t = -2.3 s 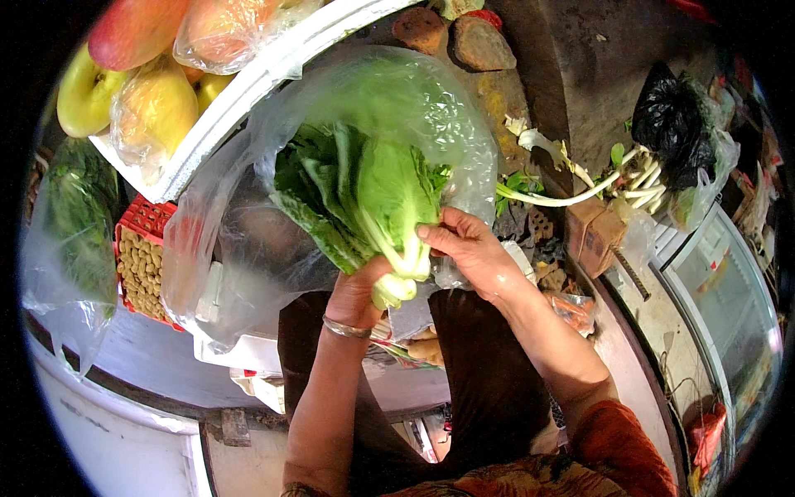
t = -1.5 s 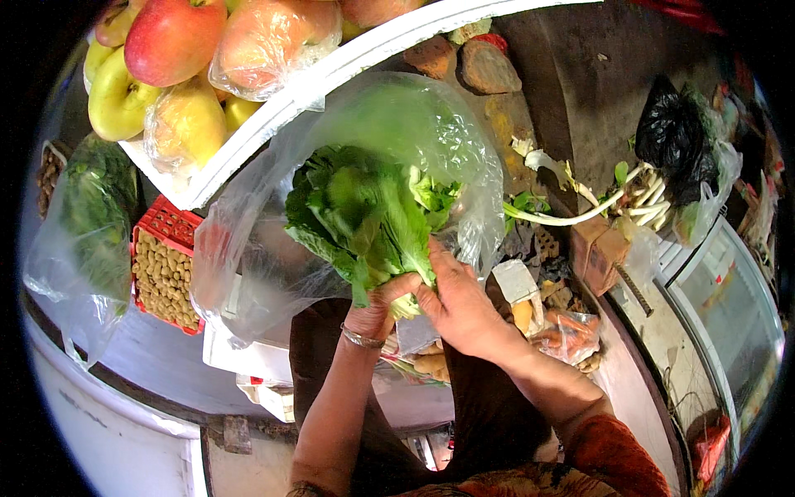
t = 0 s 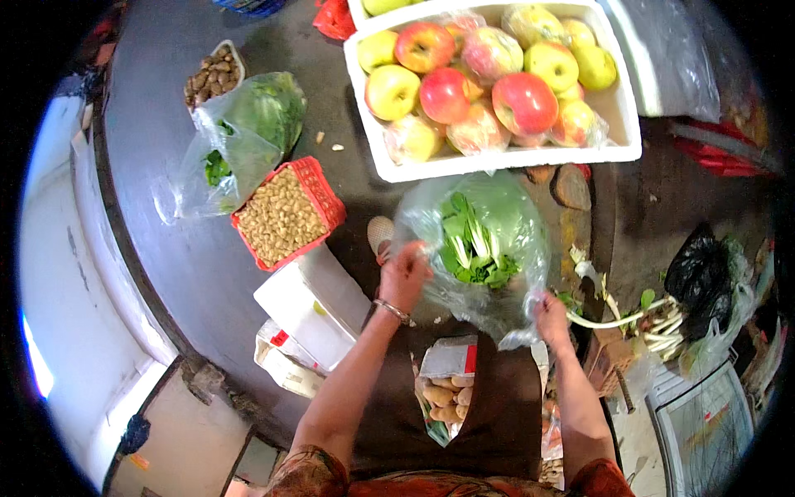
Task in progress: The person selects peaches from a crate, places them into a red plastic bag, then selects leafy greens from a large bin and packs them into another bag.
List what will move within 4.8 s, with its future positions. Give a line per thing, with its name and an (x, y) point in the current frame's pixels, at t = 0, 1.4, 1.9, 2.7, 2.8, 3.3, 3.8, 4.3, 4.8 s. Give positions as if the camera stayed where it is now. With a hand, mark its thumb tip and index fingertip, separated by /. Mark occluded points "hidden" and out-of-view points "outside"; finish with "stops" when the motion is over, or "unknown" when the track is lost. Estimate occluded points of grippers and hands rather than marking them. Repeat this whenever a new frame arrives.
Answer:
clear plastic bag of leafy greens: (475, 236) (214, 141) (268, 123) (268, 123) (268, 123) hidden hidden hidden hidden
clear plastic bag of celery: (733, 304) (733, 304) (733, 304) (733, 304) (733, 304) (733, 304) (733, 304) (733, 304) (720, 341)
left hand: (431, 264)/(431, 252) (104, 281)/(110, 285) (190, 250)/(182, 230) unknown
right hand: (541, 306)/(537, 298) (176, 246)/(178, 225) (404, 275)/(399, 267) (542, 356)/(541, 345) (546, 357)/(546, 347) (591, 341)/(591, 329) (638, 343)/(639, 334) (682, 355)/(695, 366) (693, 359)/(690, 361)

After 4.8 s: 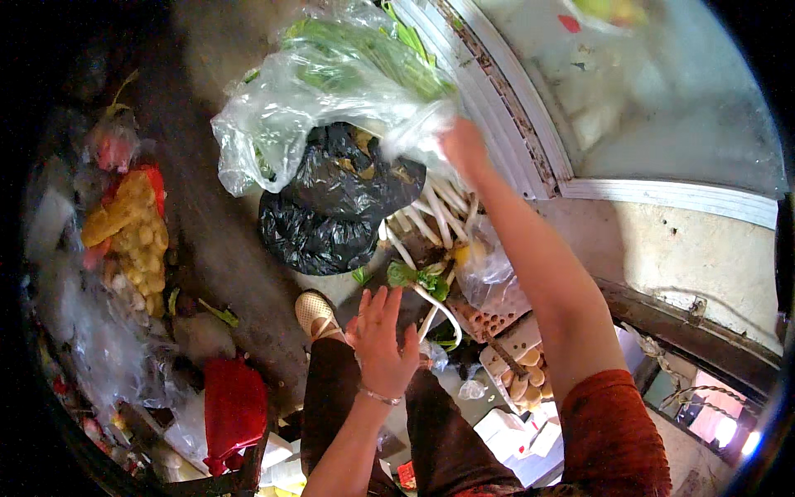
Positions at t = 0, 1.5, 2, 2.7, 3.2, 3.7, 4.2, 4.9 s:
clear plastic bag of celery: (373, 75) (451, 258) (450, 248) (452, 280) (429, 292) (433, 269) (310, 325) (307, 315)
black plastic bag: (354, 171) (354, 171) (354, 171) (354, 171) (354, 171) (354, 171) (357, 145) (347, 160)
left hand: (408, 330)/(396, 291) (444, 339)/(390, 285) (456, 355)/(399, 300) (449, 358)/(418, 321) (425, 353)/(377, 320) (408, 358)/(392, 323) (256, 374)/(271, 344) (268, 353)/(277, 334)
right hand: (440, 134)/(446, 127) (466, 250)/(443, 244) (471, 258)/(448, 251) (486, 323)/(458, 314) (441, 336)/(413, 327) (452, 335)/(424, 320) (367, 185)/(388, 154) (391, 111)/(383, 112)

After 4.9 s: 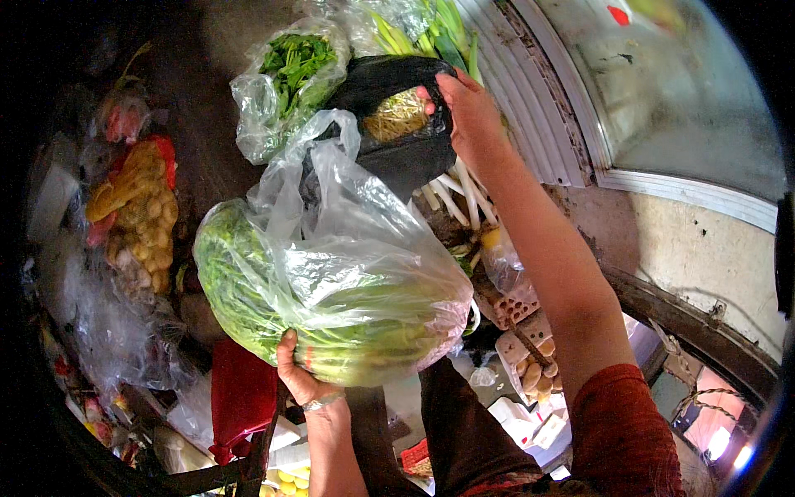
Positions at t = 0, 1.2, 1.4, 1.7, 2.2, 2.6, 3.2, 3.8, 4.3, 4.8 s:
clear plastic bag of celery: (329, 292) (312, 291) (311, 297) (327, 293) (301, 279) (297, 265) stops
black plastic bag: (391, 124) (360, 329) (370, 337) (361, 381) (347, 393) (319, 338) (325, 315) (320, 324) (346, 329) (344, 320)
black plastic bag: (351, 217) (351, 217) (351, 217) (351, 217) (351, 217) (351, 217) (339, 200) (373, 271) (416, 294) (406, 304)
black plastic bag: hidden (277, 202) (277, 202) (277, 202) (277, 202) (277, 202) (277, 202) (277, 202) (277, 202) (322, 199)
left hand: (288, 334)/(297, 313) (344, 336)/(319, 323) (346, 340)/(322, 328) (370, 345)/(333, 329) (432, 367)/(333, 331) (408, 369)/(407, 356) (370, 328)/(381, 341) (399, 335)/(396, 336) (435, 356)/(435, 361) (432, 352)/(432, 371)
right hand: (440, 78)/(431, 78) (418, 437)/(397, 421) (408, 446)/(384, 432) (528, 422)/(500, 388) outside (368, 443)/(369, 429) (350, 183)/(358, 164) (409, 361)/(398, 345) (339, 221)/(331, 216) (323, 240)/(327, 228)

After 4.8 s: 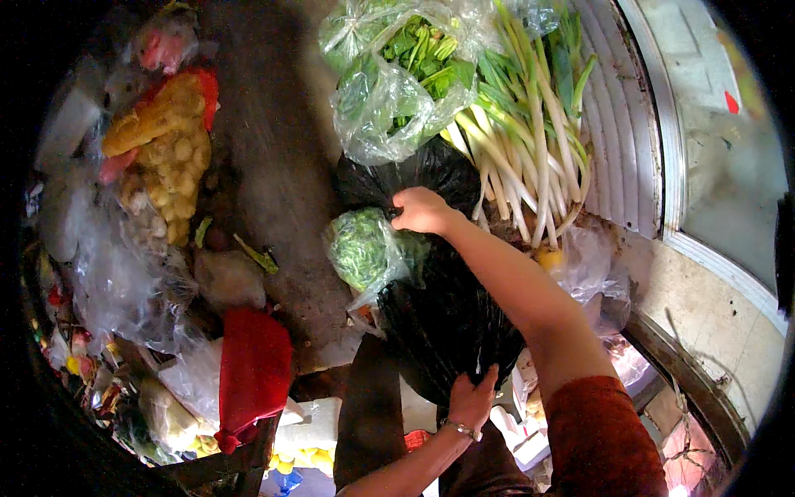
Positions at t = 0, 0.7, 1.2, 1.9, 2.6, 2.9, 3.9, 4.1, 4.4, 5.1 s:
black plastic bag: (416, 323) (421, 385) outside outside (501, 491) (506, 478) outside outside outside outside
black plastic bag: (470, 311) (529, 370) outside outside outside (499, 489) hidden hidden hidden hidden
black plastic bag: (410, 180) (721, 324) (627, 408) (492, 472) outside outside outside outside outside outside
left hand: (499, 369)/(490, 386) (519, 408)/(517, 400) outside outside outside (515, 487)/(520, 482) outside outside outside outside
right hand: (395, 225)/(401, 211) (724, 380)/(735, 315) (680, 373)/(688, 349) (539, 469)/(539, 457) outside outside outside outside outside outside

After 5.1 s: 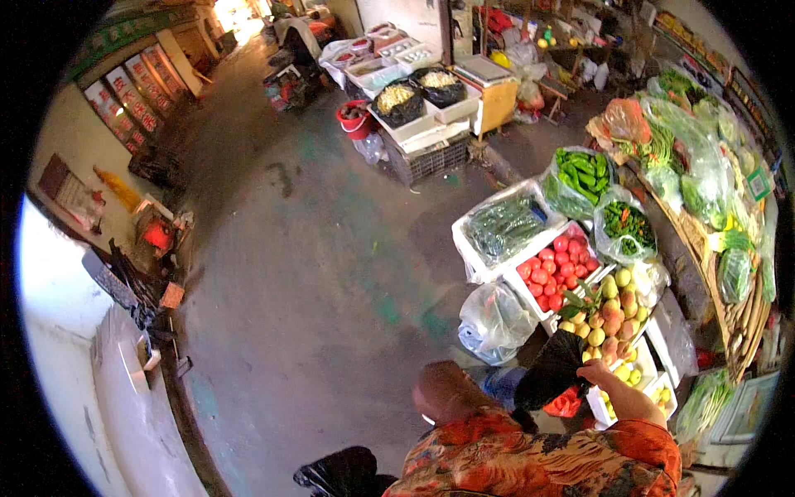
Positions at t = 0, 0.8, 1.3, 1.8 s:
black plastic bag: (348, 475) (331, 324) (337, 236) (356, 206)
black plastic bag: hidden (305, 318) (316, 238) (341, 212)
black plastic bag: (550, 369) (498, 268) (423, 187) (381, 175)
left hand: (335, 465)/(333, 467) (302, 335)/(300, 343) (320, 249)/(319, 256) (340, 214)/(340, 222)
right hand: (574, 374)/(578, 374) (512, 278)/(521, 281) (427, 196)/(433, 195) (387, 182)/(388, 181)

